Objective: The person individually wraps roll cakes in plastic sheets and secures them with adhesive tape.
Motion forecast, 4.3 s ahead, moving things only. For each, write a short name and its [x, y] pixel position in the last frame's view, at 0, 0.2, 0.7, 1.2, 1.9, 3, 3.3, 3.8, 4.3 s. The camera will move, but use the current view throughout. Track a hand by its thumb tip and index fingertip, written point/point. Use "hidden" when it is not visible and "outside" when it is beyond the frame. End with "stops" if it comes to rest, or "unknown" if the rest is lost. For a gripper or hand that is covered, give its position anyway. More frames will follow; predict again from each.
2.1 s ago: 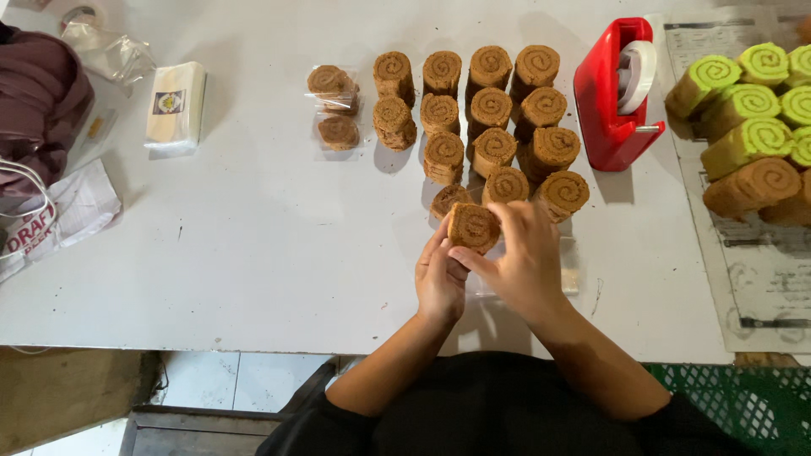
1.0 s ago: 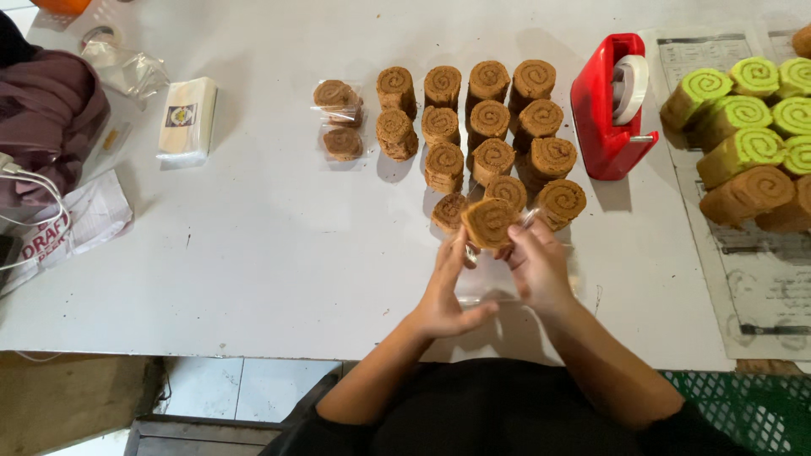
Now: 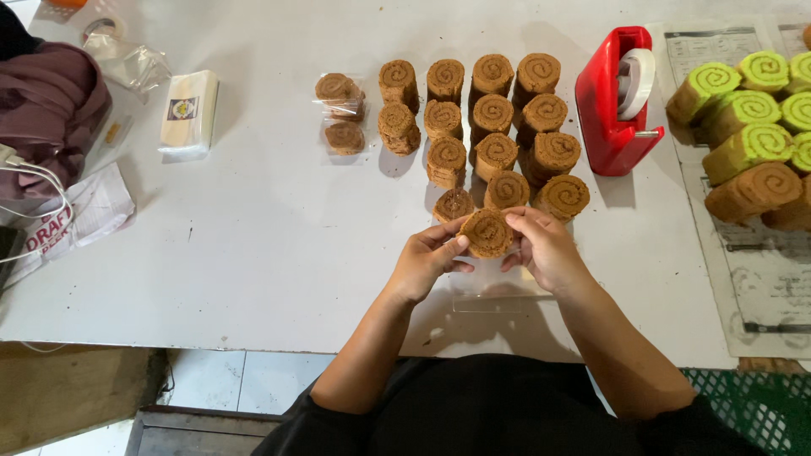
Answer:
brown roll cake slice: [487, 233] [486, 235] [482, 243] [480, 243] [480, 244] [481, 225] [487, 222] [489, 213] [485, 218]
clear plastic sheet: [485, 231] [484, 233] [480, 232] [480, 238] [480, 239] [484, 222] stops
left hand: [467, 241]/[467, 220] [466, 238]/[467, 219] [460, 237]/[467, 213] [455, 232]/[467, 212] [452, 233]/[467, 218] [467, 223]/[468, 215] [470, 222]/[470, 208] [480, 230]/[473, 203] [476, 235]/[468, 202]
right hand: [510, 214]/[500, 215] [510, 221]/[503, 216] [501, 229]/[496, 212] [500, 230]/[498, 215] [498, 230]/[495, 220] [500, 234]/[508, 197] [489, 254]/[505, 197] [493, 245]/[532, 181] [493, 244]/[507, 198]

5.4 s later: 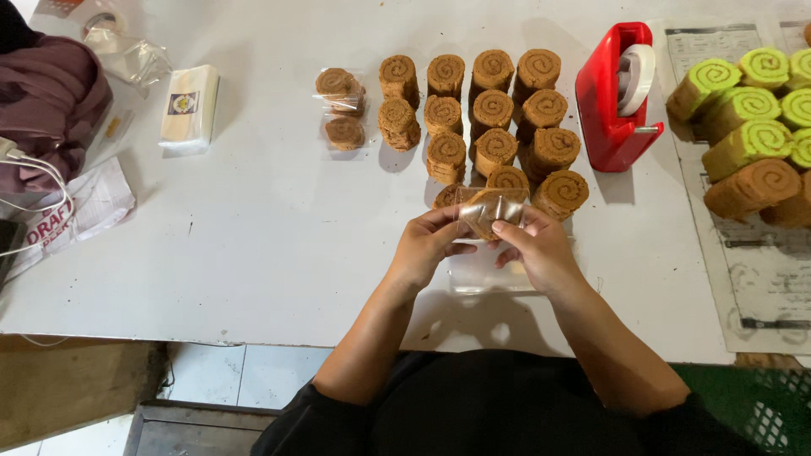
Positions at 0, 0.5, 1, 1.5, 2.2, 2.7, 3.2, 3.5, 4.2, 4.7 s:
brown roll cake slice: [490, 213] [485, 215] [486, 207] [478, 169] [480, 162] [485, 174] [485, 182] [484, 180] [487, 188] [484, 188]
clear plastic sheet: [490, 213] [487, 214] [487, 209] [481, 168] [480, 162] [489, 173] [487, 180] [487, 179] [488, 187] [485, 187]
left hand: [468, 224]/[471, 208] [469, 218]/[471, 209] [482, 215]/[475, 204] [476, 176]/[473, 170] [476, 172]/[471, 163] [481, 183]/[478, 171] [474, 183]/[481, 176] [482, 187]/[481, 176] [481, 194]/[473, 185] [485, 196]/[474, 185]
right hand: [494, 225]/[496, 217] [487, 231]/[495, 217] [491, 223]/[500, 197] [508, 204]/[493, 195] [494, 186]/[494, 187] [500, 179]/[504, 181] [498, 186]/[507, 186] [499, 184]/[509, 184] [497, 191]/[524, 154] [485, 194]/[495, 169]

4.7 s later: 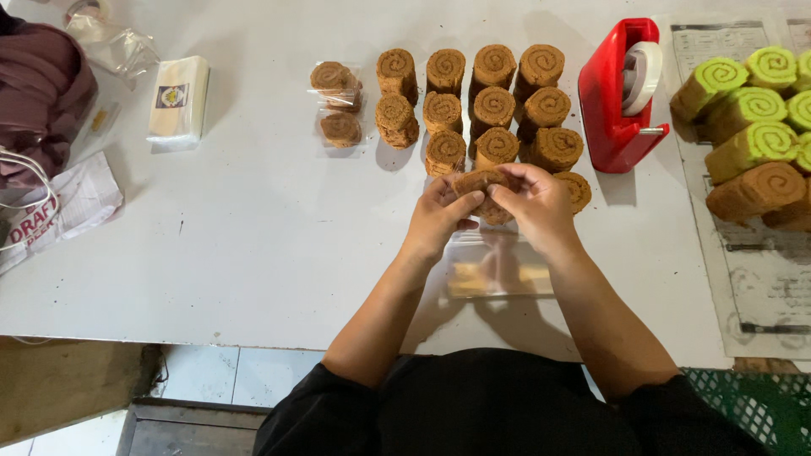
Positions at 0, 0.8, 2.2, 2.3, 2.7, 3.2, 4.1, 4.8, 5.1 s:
brown roll cake slice: [484, 189] [478, 186] [574, 169] [575, 169] [580, 174] [549, 173] [455, 184] [460, 187] [464, 187]
clear plastic sheet: [485, 187] [478, 182] [574, 165] [575, 165] [577, 169] [550, 170] [455, 179] [465, 181] [469, 182]
left hand: [485, 197]/[474, 185] [480, 191]/[474, 196] [570, 173]/[562, 173] [571, 173]/[563, 173] [578, 175]/[568, 173] [541, 178]/[536, 176] [458, 194]/[451, 191] [469, 200]/[457, 187] [472, 204]/[456, 184]
right hand: [484, 195]/[495, 169] [484, 201]/[496, 179] [660, 143]/[654, 149] [652, 149]/[647, 156] [645, 148]/[645, 152] [643, 151]/[645, 153] [474, 196]/[477, 195] [479, 186]/[478, 190] [481, 182]/[483, 195]

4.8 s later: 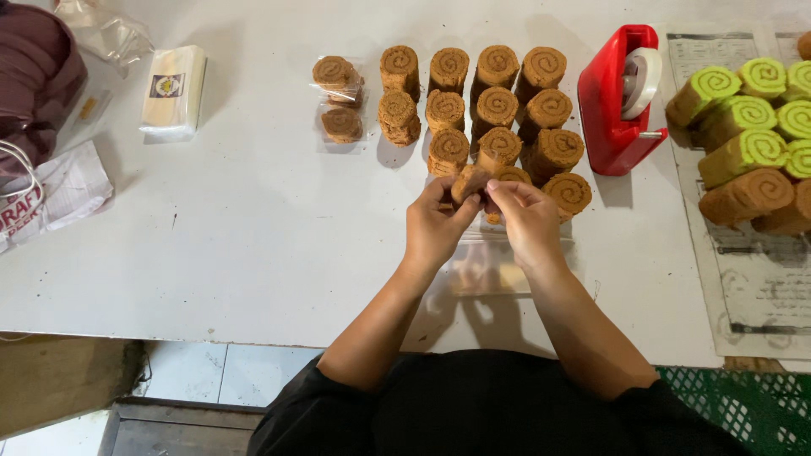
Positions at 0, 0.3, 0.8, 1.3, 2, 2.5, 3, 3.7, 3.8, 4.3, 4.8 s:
brown roll cake slice: [469, 185] [471, 186] [472, 181] [460, 178] [459, 179] [335, 123] stops
clear plastic sheet: [474, 180] [476, 181] [474, 176] [466, 178] [459, 181] [332, 121] stops
clear plastic sheet: hidden hidden hidden hidden hidden hidden hidden hidden [492, 258] [495, 260] [464, 228]
left hand: [476, 199]/[464, 186] [478, 203]/[463, 183] [478, 199]/[466, 186] [471, 190]/[463, 187] [450, 187]/[444, 183] [326, 129]/[314, 134] [328, 122]/[315, 123] [469, 214]/[466, 208] [484, 244]/[479, 239] [483, 265]/[480, 260] [486, 244]/[467, 226]
right hand: [486, 185]/[485, 189] [488, 182]/[489, 194] [490, 189]/[495, 211] [483, 233]/[488, 221] [483, 179]/[502, 164] [357, 131]/[360, 123] [353, 130]/[359, 121] [507, 219]/[507, 211] [512, 246]/[512, 238] [502, 262]/[508, 256] [476, 244]/[480, 230]

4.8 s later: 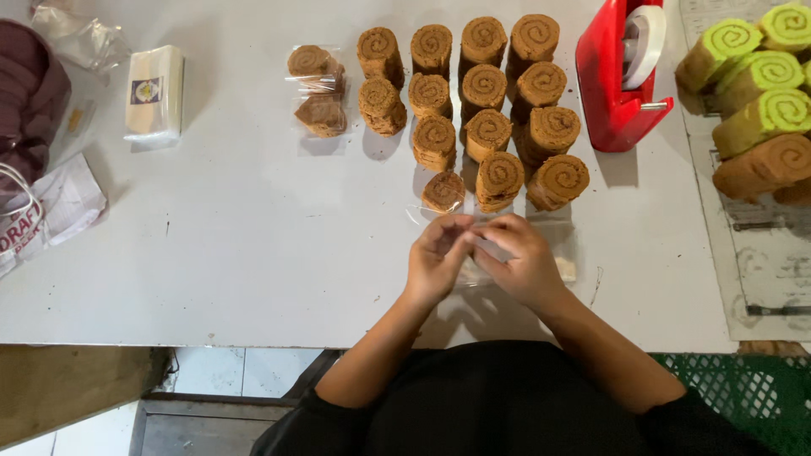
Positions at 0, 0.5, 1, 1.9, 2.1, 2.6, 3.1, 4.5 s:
brown roll cake slice: [444, 191] [444, 191] [433, 194] [444, 185] [427, 196] [430, 206] [443, 197] [478, 195]
clear plastic sheet: [454, 228] [402, 206] [367, 213] [371, 219] [409, 218] [423, 219] [441, 204] [476, 205]
left hand: [480, 242]/[460, 223] [414, 220]/[424, 215] [355, 213]/[364, 203] [353, 205]/[355, 190] [397, 206]/[399, 187] [403, 207]/[416, 189] [433, 192]/[431, 180] [470, 199]/[475, 176]
right hand: [468, 244]/[472, 229] [448, 208]/[445, 200] [427, 212]/[439, 170] [433, 206]/[450, 155] [425, 218]/[424, 160] [437, 233]/[423, 169] [492, 189]/[473, 168] [493, 195]/[496, 192]

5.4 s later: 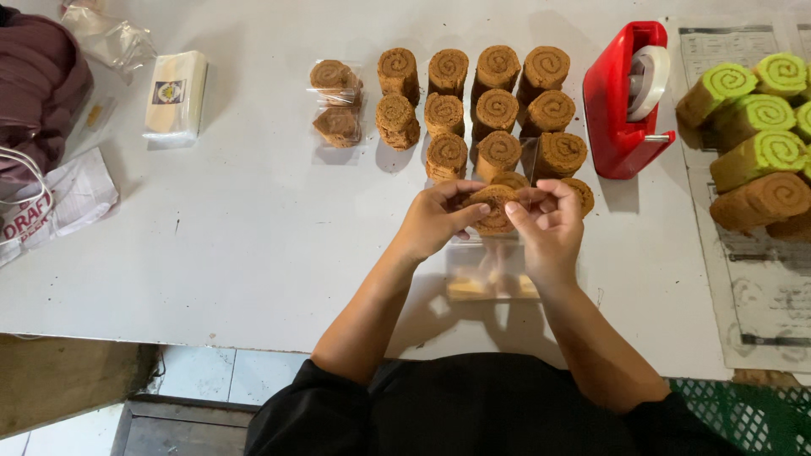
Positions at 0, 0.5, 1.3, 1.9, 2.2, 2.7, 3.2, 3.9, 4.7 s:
brown roll cake slice: [493, 209] [489, 216] [490, 220] [488, 221] [490, 223] [486, 217] [481, 212] [471, 199] [487, 210]
clear plastic sheet: [497, 203] [492, 208] [487, 217] [492, 217] [494, 216] [490, 215] [482, 213] [471, 195] [488, 210]
left hand: [487, 210]/[482, 188] [483, 211]/[479, 192] [446, 179]/[486, 196] [493, 221]/[492, 191] [493, 226]/[491, 200] [490, 218]/[486, 196] [485, 218]/[480, 198] [477, 198]/[469, 189] [491, 210]/[481, 192]
right hand: [509, 204]/[539, 192] [496, 214]/[503, 193] [504, 210]/[504, 196] [498, 210]/[508, 194] [496, 206]/[514, 195] [531, 179]/[503, 185] [494, 209]/[508, 176] [487, 214]/[490, 200] [498, 217]/[503, 186]

